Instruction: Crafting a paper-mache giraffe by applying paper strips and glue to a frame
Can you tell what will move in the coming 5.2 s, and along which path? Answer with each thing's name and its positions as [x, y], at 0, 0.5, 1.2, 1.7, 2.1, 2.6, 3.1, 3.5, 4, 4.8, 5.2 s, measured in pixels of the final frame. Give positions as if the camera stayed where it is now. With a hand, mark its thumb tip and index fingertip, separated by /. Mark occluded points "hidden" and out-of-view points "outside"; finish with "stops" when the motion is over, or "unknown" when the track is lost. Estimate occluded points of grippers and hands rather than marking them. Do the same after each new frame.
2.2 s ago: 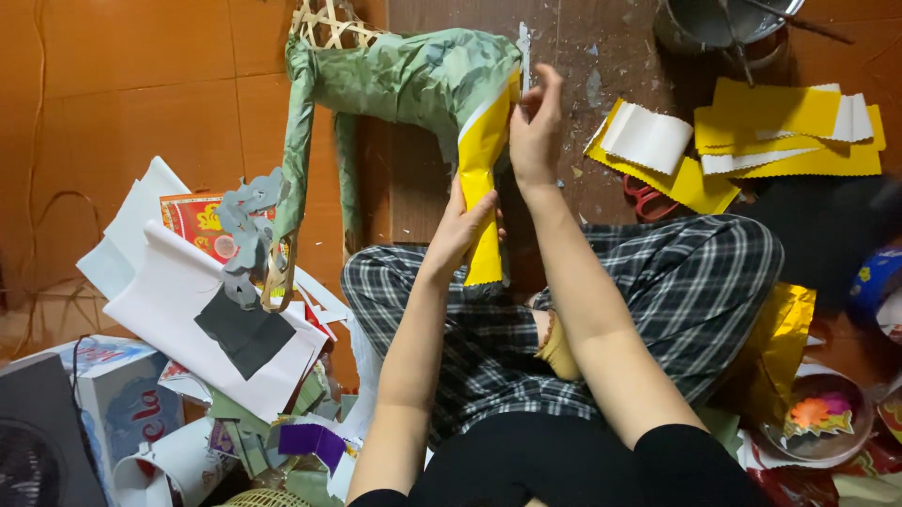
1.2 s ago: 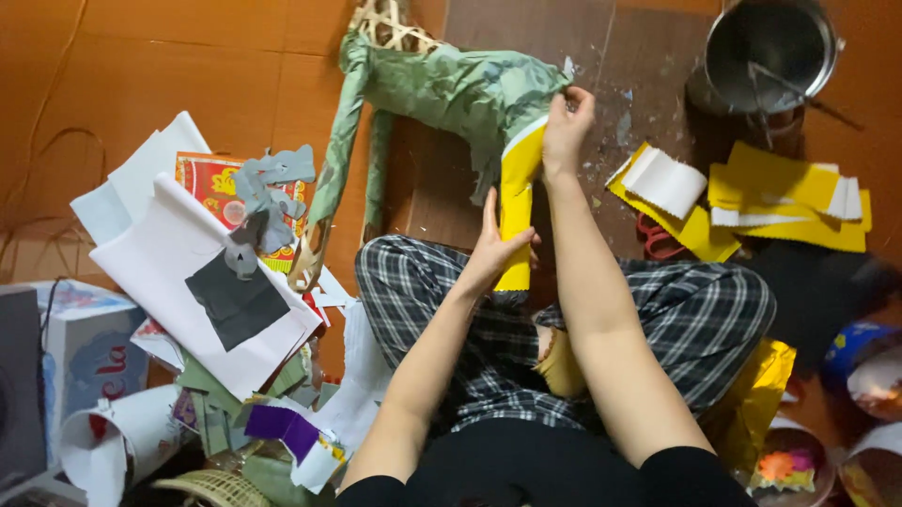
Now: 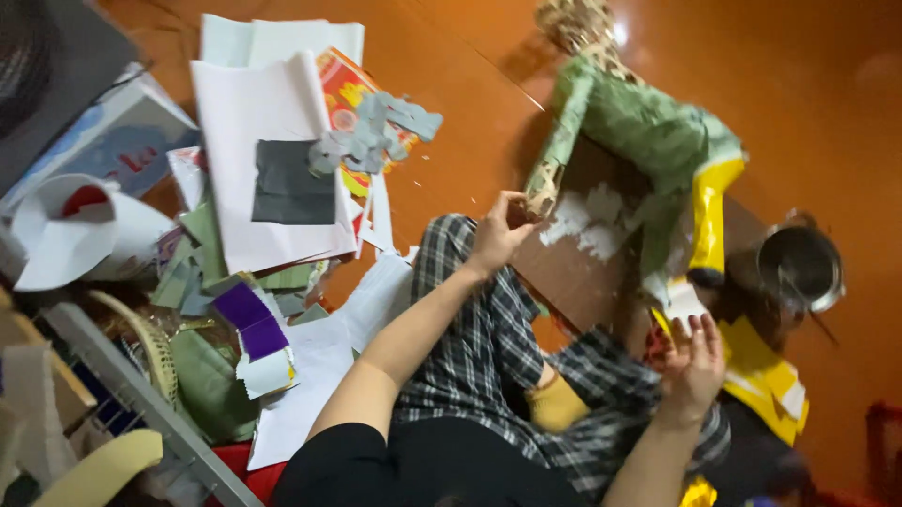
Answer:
paper-covered bamboo giraffe frame: [641, 130] [617, 98] stops
black paper square: hidden hidden [751, 464] [765, 466] [680, 334] [590, 345] [599, 343] [592, 312] [606, 319] [599, 315] [602, 305]
black paper square: hidden hidden [782, 484] [798, 487] [721, 356] [607, 356] [615, 349] [625, 323] [641, 327] [626, 324] [635, 317]
left hand: [533, 228]/[522, 193] [536, 304]/[541, 293] [536, 312]/[536, 304] [544, 317]/[549, 311] [612, 366]/[628, 336] [580, 345]/[579, 351] [583, 342]/[578, 349] [578, 322]/[577, 327] [579, 327]/[582, 327] [591, 324]/[585, 330] [589, 328]/[590, 332]
right hand: [701, 334]/[706, 317] [785, 428]/[764, 425] [758, 483]/[794, 493] [787, 495]/[788, 500] [633, 366]/[639, 366] [584, 353]/[585, 347] [599, 353]/[605, 352] [612, 341]/[616, 343] [624, 345]/[624, 345] [583, 343]/[606, 331] [597, 341]/[621, 331]

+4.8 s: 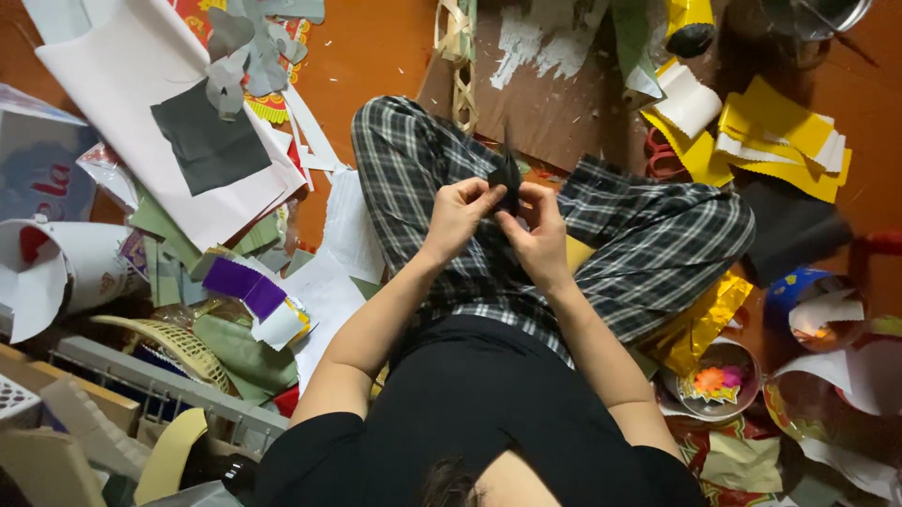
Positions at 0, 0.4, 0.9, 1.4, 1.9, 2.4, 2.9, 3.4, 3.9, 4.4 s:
paper-covered bamboo giraffe frame: [631, 21] [631, 21] [631, 21] [631, 21] [631, 21] [631, 21] outside outside outside outside
black paper square: [505, 176] [503, 164] [523, 166] [515, 187] [461, 120] [432, 113] [455, 124] [487, 120] [474, 108] [465, 117]
black paper square: [512, 180] [514, 169] [748, 215] [759, 272] stops
left hand: [501, 189]/[497, 198] [501, 194]/[505, 197] [465, 186]/[471, 174] [466, 191]/[475, 174] [428, 122]/[443, 127] [411, 114]/[460, 129] [460, 105]/[451, 98] [477, 95]/[467, 72] [478, 84]/[472, 81] [475, 94]/[466, 71]
right hand: [498, 214]/[518, 190] [508, 206]/[532, 183] [794, 262]/[813, 258] [573, 200]/[583, 170] [496, 119]/[512, 88] [472, 123]/[472, 118] [462, 100]/[467, 84] [520, 74]/[507, 66] [474, 99]/[489, 100] [467, 99]/[479, 79]

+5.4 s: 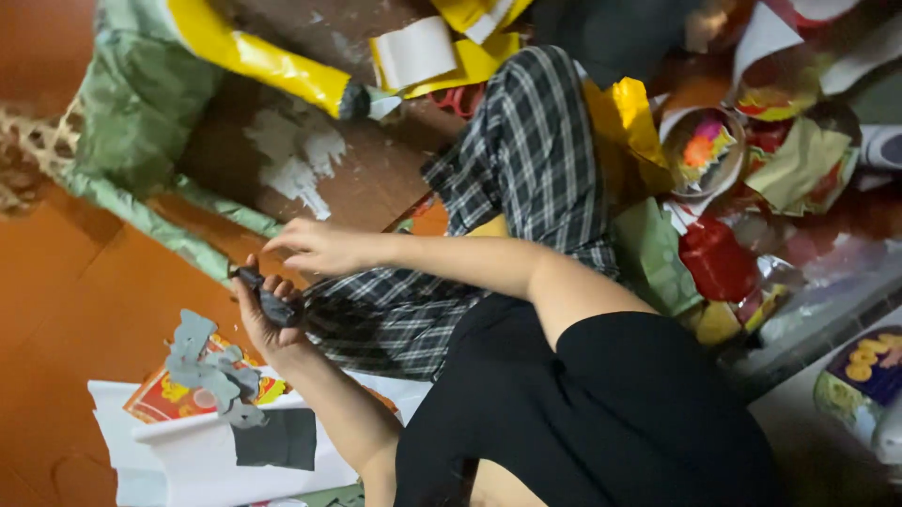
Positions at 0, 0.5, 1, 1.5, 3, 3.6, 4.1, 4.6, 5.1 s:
paper-covered bamboo giraffe frame: [141, 99] [151, 119] [173, 147] [154, 145] stops
black paper square: [268, 299] [269, 308] [281, 319] [260, 302] stops
yellow paper strip with white back: [414, 54] [414, 54] [410, 114] [424, 74] [328, 251] [334, 316] [383, 197] [357, 222] [362, 203]
left hand: [229, 282]/[259, 265] [232, 289]/[256, 284] [262, 281]/[279, 273] [313, 313]/[296, 305] [337, 250]/[339, 240] [318, 255]/[351, 212] [324, 239]/[294, 236] [320, 233]/[264, 237] [291, 214]/[228, 230]
right hand: [291, 263]/[269, 251] [479, 176]/[472, 173] [435, 123]/[421, 73] [461, 53]/[462, 1] [419, 164]/[427, 162] [447, 255]/[445, 248] [590, 65]/[601, 53] [445, 165]/[434, 146] [489, 94]/[488, 86]

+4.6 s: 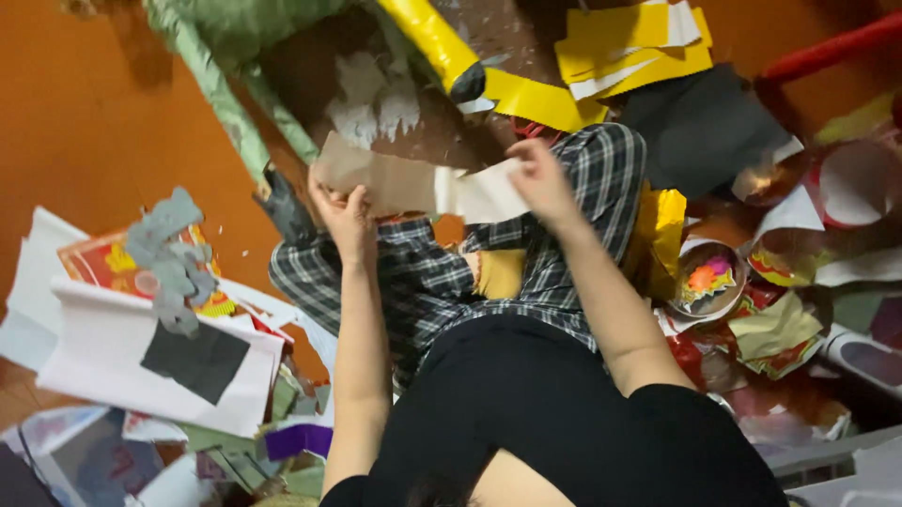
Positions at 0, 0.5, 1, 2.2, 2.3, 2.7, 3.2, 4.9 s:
yellow paper strip with white back: [430, 187] [415, 176] [415, 150] [407, 156] stops
yellow paper strip with white back: hidden [629, 89] [638, 76] [540, 199] [528, 198] [500, 223] [643, 236] [636, 247]
long yellow paper strip with white back: hidden hidden hidden hidden hidden [565, 138] [565, 138] [659, 285]
left hand: [364, 182]/[309, 161] [340, 153]/[276, 138] [453, 229]/[456, 207] [477, 222]/[488, 197] [490, 237]/[486, 194] [477, 275]/[475, 219] [466, 308]/[450, 303] [494, 276]/[506, 260]
right hand: [512, 177]/[512, 155] [571, 135]/[574, 128] [575, 101]/[606, 88] [480, 287]/[482, 273] [463, 307]/[462, 296] [527, 183]/[501, 186] [789, 180]/[797, 165] unknown

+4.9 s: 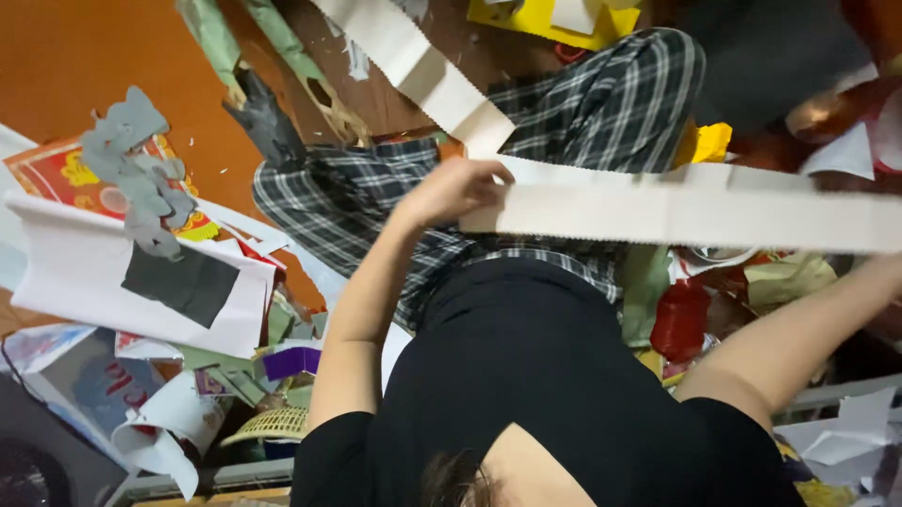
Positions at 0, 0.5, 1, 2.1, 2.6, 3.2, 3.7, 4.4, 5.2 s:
paper-covered bamboo giraffe frame: [225, 28] [225, 28] [225, 28] [225, 28] [225, 28] [225, 28] outside outside outside
black paper square: [268, 121] [268, 121] [268, 121] [268, 121] [268, 121] hidden hidden [318, 94] hidden
yellow paper strip with white back: [662, 175] [656, 178] outside outside [293, 72] [292, 44] [357, 47] [364, 55] outside
long yellow paper strip with white back: [684, 218] [670, 211] [665, 180] [595, 199] stops
left hand: [496, 200]/[511, 183] [493, 218]/[504, 200] [486, 198]/[502, 174] [487, 107]/[492, 93] [326, 53]/[365, 90] [267, 94]/[264, 81] [350, 62]/[314, 62] [269, 55]/[273, 43] [308, 34]/[252, 20]

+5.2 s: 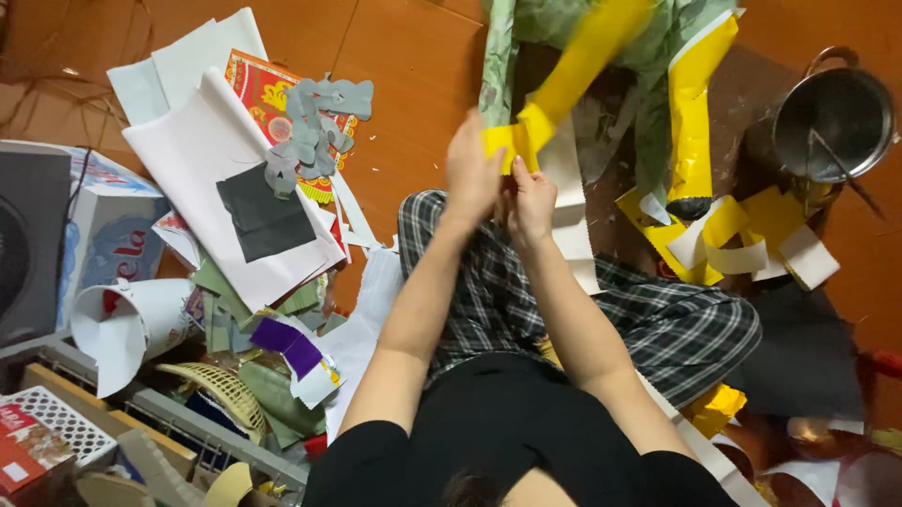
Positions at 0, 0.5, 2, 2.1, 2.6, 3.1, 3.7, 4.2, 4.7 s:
paper-covered bamboo giraffe frame: [592, 25] [604, 37] [594, 39] [602, 35] [611, 27] [620, 32] [618, 25] [580, 34] [583, 0]
black paper square: hidden hidden [477, 227] [481, 227] [489, 229] [483, 227] [484, 231] [473, 228] [475, 206]
yellow paper strip with white back: [557, 96] [545, 104] [542, 143] [526, 149] [492, 159] [542, 88] [504, 160] [472, 158] [488, 90]
left hand: [506, 149]/[476, 113] [504, 177]/[483, 155] [508, 167]/[486, 143] [511, 170]/[489, 148] [508, 173]/[469, 115] [552, 117]/[541, 33] [525, 144]/[496, 105] [474, 54]/[467, 15] [499, 75]/[474, 66]
right hand: [521, 156]/[523, 179] [506, 154]/[491, 166] [612, 166]/[601, 177] [574, 165]/[557, 191] [501, 124]/[504, 130] [539, 118]/[528, 138] [490, 101]/[502, 108] [476, 103]/[497, 49] [510, 63]/[506, 74]

